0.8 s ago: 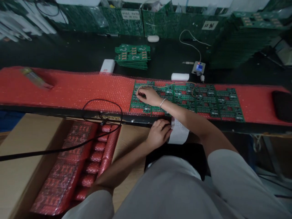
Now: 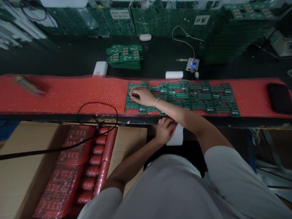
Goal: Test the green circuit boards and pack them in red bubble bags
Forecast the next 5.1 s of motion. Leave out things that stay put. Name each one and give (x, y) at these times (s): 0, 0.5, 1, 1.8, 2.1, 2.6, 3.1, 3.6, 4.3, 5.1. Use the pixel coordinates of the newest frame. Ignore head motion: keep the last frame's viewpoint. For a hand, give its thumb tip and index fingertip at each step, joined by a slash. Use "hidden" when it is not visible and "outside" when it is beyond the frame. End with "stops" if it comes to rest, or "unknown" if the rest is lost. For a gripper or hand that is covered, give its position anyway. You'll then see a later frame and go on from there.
thin white test cable: (167, 83) (167, 83) (177, 79) (173, 81) (174, 81) (174, 80) (192, 79) (209, 78) stops
black smartphone: (279, 98) (279, 98) (279, 98) (279, 98) (279, 98) (279, 98) (279, 98) (289, 89) outside hidden
long red bubble wrap sheet: (116, 96) (116, 96) (116, 96) (116, 96) (116, 96) (116, 96) (116, 96) (116, 96) (116, 96) (169, 106)
left hand: (176, 126)/(177, 125) (176, 125)/(176, 124) (147, 106)/(149, 107) (130, 93)/(130, 94) (128, 94)/(126, 91) (137, 98)/(134, 94) (134, 97)/(132, 92) (215, 110)/(216, 100) (264, 97)/(262, 100) (225, 109)/(222, 91)
right hand: (131, 96)/(132, 98) (131, 96)/(131, 98) (143, 87)/(143, 89) (144, 90)/(143, 91) (144, 90)/(143, 91) (143, 89)/(144, 90) (155, 55)/(158, 54) (265, 95)/(285, 93) outside (279, 92)/(285, 86)

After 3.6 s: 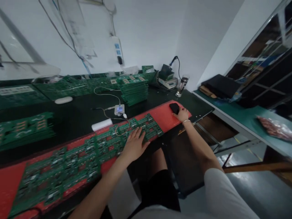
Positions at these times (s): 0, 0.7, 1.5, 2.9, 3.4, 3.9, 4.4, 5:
black smartphone: (175, 108) (186, 105) hidden (181, 110) stops
long red bubble wrap sheet: (80, 164) (80, 164) (108, 162) (110, 162) (103, 164) (85, 178) (128, 134) (124, 131)
green circuit board: (151, 127) (151, 127) (149, 126) (164, 115) (164, 115) (163, 115) (164, 113) (150, 118)
green circuit board: (131, 131) (131, 131) (131, 131) (131, 131) (131, 133) (137, 132) (154, 122) (150, 128)
left hand: (146, 142)/(145, 133) (173, 115)/(174, 116) (157, 134)/(150, 122) (162, 120)/(160, 118) (139, 132)/(140, 129) (138, 132)/(138, 130) (153, 122)/(154, 122) (142, 124)/(142, 121)
right hand: (173, 113)/(179, 108) (186, 103)/(185, 105) (173, 111)/(176, 105) (169, 116)/(168, 114) (166, 117)/(164, 112) (167, 118)/(164, 111) (167, 118)/(163, 110) (148, 128)/(146, 117)

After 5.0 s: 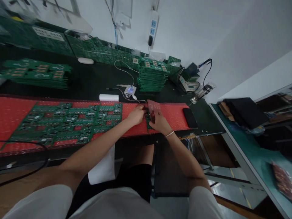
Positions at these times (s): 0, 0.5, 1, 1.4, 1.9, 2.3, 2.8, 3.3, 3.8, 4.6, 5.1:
thin white test cable: (133, 102) (133, 102) (133, 102) (128, 106) (107, 81) (106, 84) stops
long red bubble wrap sheet: (126, 113) (105, 136) (77, 126) (81, 124) (68, 127) (2, 126) outside outside outside outside outside
green circuit board: (151, 121) (154, 117) (153, 118) (153, 118) (153, 118) (149, 115) (148, 114) (133, 114) hidden hidden hidden
green circuit board: (108, 117) (108, 117) (108, 117) (108, 117) (108, 117) (108, 121) (123, 123) (127, 123) (129, 121) (126, 118) (121, 117)
green circuit board: (79, 122) (79, 122) (79, 122) (79, 122) (79, 122) (79, 122) (79, 122) (79, 122) (79, 122) (92, 125) (103, 125)
left hand: (145, 113)/(146, 111) (141, 119)/(145, 110) (126, 97)/(128, 97) (129, 101)/(132, 102) (104, 81)/(101, 74) (117, 130)/(118, 113) (130, 132)/(129, 115) (125, 118)/(127, 113) (121, 118)/(123, 117) (93, 140)/(98, 117) (105, 139)/(111, 117)
right hand: (150, 121)/(152, 109) (156, 117)/(159, 112) (155, 121)/(156, 110) (155, 121)/(156, 111) (156, 120)/(156, 109) (151, 116)/(151, 106) (152, 117)/(150, 105) (131, 119)/(132, 103) (135, 119)/(142, 112) (131, 118)/(129, 109) (127, 117)/(125, 108)

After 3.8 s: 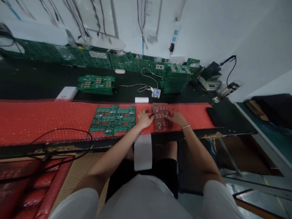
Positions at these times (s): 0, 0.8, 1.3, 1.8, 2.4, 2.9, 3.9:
long red bubble wrap sheet: (80, 120) (72, 121) (73, 120) (70, 121) (48, 121) (26, 124) (47, 125)
green circuit board: (162, 117) (161, 114) (158, 113) (146, 111) hidden hidden hidden
green circuit board: (125, 119) (133, 120) (140, 120) (141, 120) (141, 119) (138, 117) hidden
green circuit board: (103, 120) (103, 120) (103, 120) (103, 120) (103, 120) (106, 122) (108, 124)
left hand: (154, 115)/(153, 114) (136, 132)/(136, 114) (144, 131)/(145, 114) (141, 124)/(144, 111) (133, 123)/(133, 116) (114, 126)/(107, 115) (96, 117)/(103, 121)
right hand: (165, 116)/(169, 110) (162, 115)/(159, 107) (159, 113)/(156, 106) (142, 116)/(143, 110) (143, 117)/(149, 106) (140, 114)/(137, 108) (103, 118)/(107, 109)

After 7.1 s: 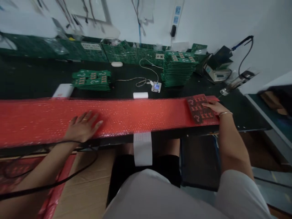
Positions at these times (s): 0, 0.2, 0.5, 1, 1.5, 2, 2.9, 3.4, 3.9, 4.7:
long red bubble wrap sheet: (114, 117) (109, 118) (100, 123) (102, 119) stops
green circuit board: (200, 109) (198, 108) (196, 114) (196, 109) stops
green circuit board: hidden hidden hidden hidden hidden hidden (126, 107) (174, 111) stops
green circuit board: hidden hidden hidden hidden hidden hidden hidden (137, 123) (142, 113) (153, 114)
green circuit board: hidden hidden hidden hidden hidden hidden hidden hidden (130, 117) (133, 112)
right hand: (200, 103)/(199, 103) (199, 103)/(203, 102) (188, 106)/(188, 105) (165, 117)/(165, 115) (165, 117)/(166, 114) (165, 117)/(166, 113) (137, 109)/(141, 108) (179, 106)/(185, 105) (152, 111)/(152, 111) (138, 110)/(138, 111)

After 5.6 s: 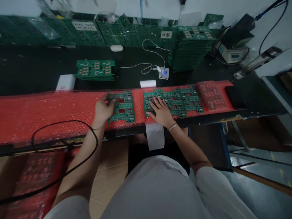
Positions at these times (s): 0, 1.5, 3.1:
green circuit board: (192, 100) (190, 99) (184, 101)
green circuit board: (121, 107) (132, 105) (129, 110)
left hand: (115, 100)/(113, 95) (138, 113)/(132, 100) (65, 76)/(69, 77)
right hand: (147, 113)/(149, 102) (179, 102)/(186, 94) unknown

